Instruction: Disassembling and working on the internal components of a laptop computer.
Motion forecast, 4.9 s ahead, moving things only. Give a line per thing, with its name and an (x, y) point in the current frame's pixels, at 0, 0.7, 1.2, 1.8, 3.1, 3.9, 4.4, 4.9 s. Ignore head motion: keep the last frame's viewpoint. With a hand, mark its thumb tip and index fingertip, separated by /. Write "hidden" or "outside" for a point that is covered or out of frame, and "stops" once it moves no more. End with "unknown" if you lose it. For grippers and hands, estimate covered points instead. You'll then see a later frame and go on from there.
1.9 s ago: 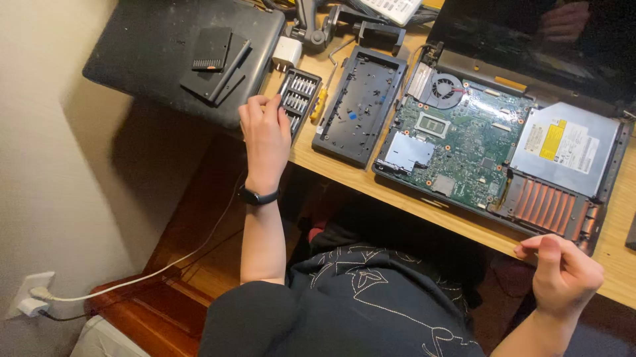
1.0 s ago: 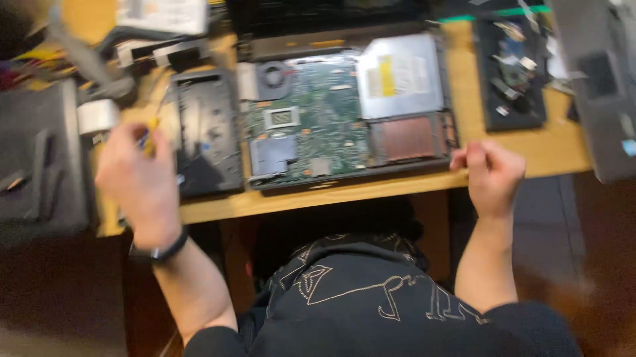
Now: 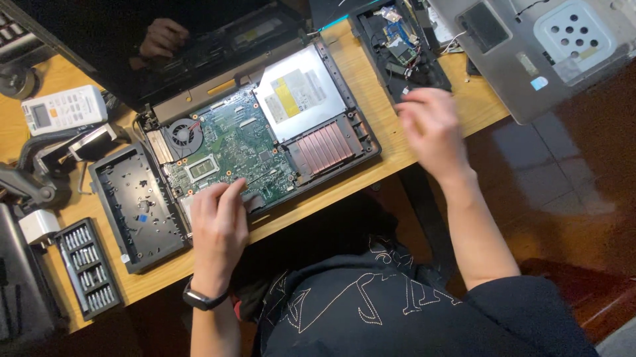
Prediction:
yellow-handled screwdriver: (241, 196) (267, 199) (260, 203) (199, 180) (218, 174) (215, 172) (216, 170) (218, 166)
thin red screwdriver: hidden (347, 75) (354, 81) (369, 43) (275, 156) (281, 150) (272, 150) (272, 148)
left hand: (239, 200)/(240, 180) (271, 210)/(263, 187) (266, 208)/(257, 188) (206, 197)/(198, 174) (225, 182)/(233, 161) (223, 182)/(231, 159) (220, 176)/(225, 160) (221, 173)/(225, 158)
right hand: (404, 114)/(401, 109) (373, 110)/(360, 89) (361, 79)/(354, 64) (381, 59)/(384, 56) (283, 158)/(273, 152) (286, 153)/(279, 146) (275, 158)/(269, 150) (273, 149)/(264, 142)

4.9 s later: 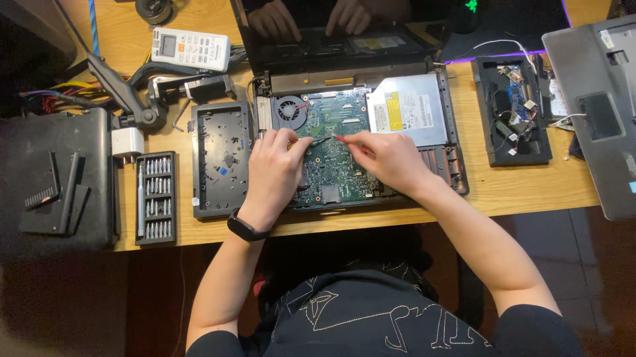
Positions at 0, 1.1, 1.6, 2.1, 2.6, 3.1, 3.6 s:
yellow-handled screwdriver: (304, 145) hidden (160, 136) stops
thin red screwdriver: (353, 144) hidden (452, 89) (452, 89) (452, 89) (452, 89) hidden
gray laptop palmrest cover with touchpad: (599, 114) (599, 114) (599, 114) (622, 109) (629, 95) outside (387, 94)
left hand: (300, 152)/(308, 140) (128, 85)/(113, 84) (327, 200)/(330, 161) (322, 203)/(329, 163) (327, 200)/(333, 162) (326, 198)/(329, 159) (261, 144)/(273, 124)
right hand: (353, 145)/(347, 136) (447, 122)/(446, 112) (632, 162)/outside outside/(630, 187) outside outside (545, 115)/(522, 111)

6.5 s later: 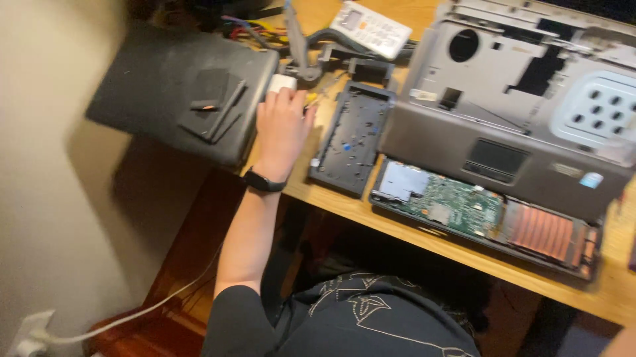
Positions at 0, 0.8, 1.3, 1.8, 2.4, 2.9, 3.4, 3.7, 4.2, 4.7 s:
yellow-handled screwdriver: (314, 97) (404, 148) (414, 195) (415, 190) (404, 185) (402, 182) (404, 183) (402, 184) (403, 184) (396, 195)
thin red screwdriver: hidden (625, 180) outside (520, 242) (512, 244) (507, 242) (510, 243) (508, 241) (510, 237) (493, 238)
left hand: (311, 108)/(304, 97) (383, 155)/(402, 134) (408, 199)/(421, 187) (412, 202)/(428, 191) (460, 217)/(482, 204) (464, 211)/(472, 204) (465, 212)/(473, 204) (464, 212)/(472, 204) (468, 213)/(472, 207) (452, 230)/(470, 222)
right hand: (618, 158)/(601, 168) (616, 190)/(631, 194) outside (508, 238)/(501, 232) (499, 245)/(494, 234) (491, 242)/(487, 230) (491, 241)/(487, 230) (488, 240)/(486, 229) (506, 231)/(496, 235) (504, 233)/(490, 240)

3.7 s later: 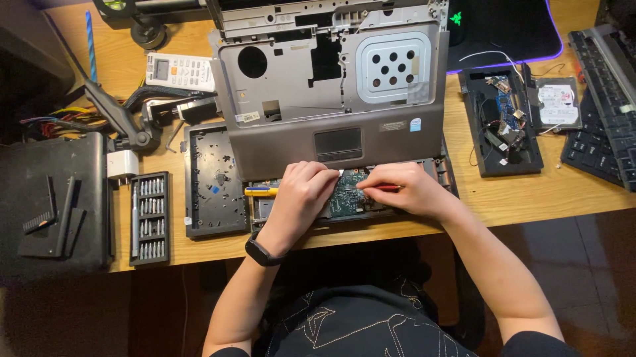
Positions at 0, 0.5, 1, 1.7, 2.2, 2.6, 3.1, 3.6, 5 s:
yellow-handled screwdriver: (268, 191) (268, 191) (272, 203) (269, 205) stops
thin red screwdriver: (383, 186) (383, 181) (371, 190) hidden hidden hidden hidden (376, 213) hidden
left hand: (335, 184)/(336, 174) (338, 183)/(337, 177) (336, 203)/(345, 189) (328, 208)/(345, 186) (327, 208)/(344, 188) (326, 211)/(345, 192) stops
right hand: (368, 194)/(362, 186) (377, 178)/(373, 185) (374, 183)/(370, 192) (371, 211)/(357, 195) (373, 215)/(355, 196) (377, 215)/(354, 200) (378, 214)/(355, 199) (379, 214)/(355, 201) (381, 214)/(360, 205)

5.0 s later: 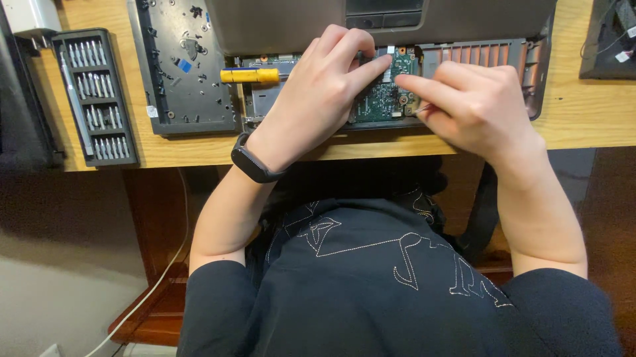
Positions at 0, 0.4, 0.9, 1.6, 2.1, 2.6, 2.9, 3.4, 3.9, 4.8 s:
yellow-handled screwdriver: (263, 75) (262, 75) (263, 76) (265, 72) (267, 67) (268, 63) (268, 63) (265, 61) stops
left hand: (352, 82)/(380, 60) (349, 81)/(380, 57) (353, 84)/(382, 62) (361, 81)/(388, 62) (365, 74)/(391, 56) (364, 71)/(394, 53) (363, 72)/(392, 52) (365, 68)/(391, 51) stops
right hand: (429, 95)/(404, 78) (412, 104)/(391, 78) (443, 66)/(422, 60) (457, 47)/(440, 51) (431, 62)/(427, 57) (432, 62)/(423, 56) (430, 62)/(420, 55) (430, 58)/(419, 52) (434, 62)/(420, 61) (424, 63)/(411, 63)

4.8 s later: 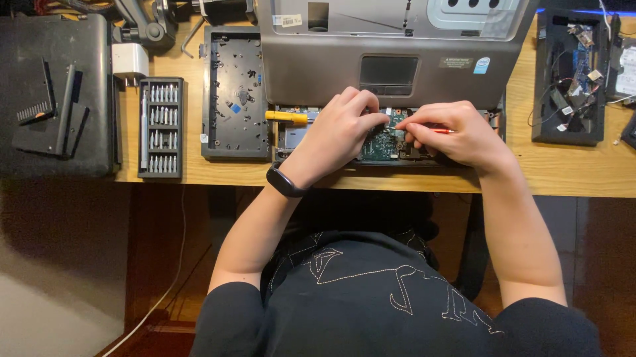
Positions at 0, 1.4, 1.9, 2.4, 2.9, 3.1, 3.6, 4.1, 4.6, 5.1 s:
yellow-handled screwdriver: (296, 118) (291, 112) (238, 76) (190, 44) (201, 77) stops
thin red screwdriver: (429, 130) (479, 113) (509, 86) (509, 85) (513, 97) stops
gray laptop palmrest cover with touchpad: (393, 38) (393, 38) (393, 38) (393, 38) (392, 15) (395, 42) (390, 76) (389, 77) (394, 76) (395, 75)
left hand: (367, 128)/(385, 119) (329, 130)/(342, 111) (226, 94)/(224, 74) (200, 64)/(194, 51) (259, 39)/outside (267, 73)/(254, 37) (286, 102)/(276, 83) (288, 103)/(272, 84) (293, 103)/(278, 85) (387, 165)/(400, 141)
right hand: (409, 128)/(401, 128) (483, 116)/(480, 110) (511, 100)/(513, 96) (511, 108)/(512, 100) (515, 23)/outside (523, 53)/(530, 25) (507, 95)/(512, 79) (506, 98)/(512, 81) (496, 88)/(508, 78) (425, 160)/(428, 123)

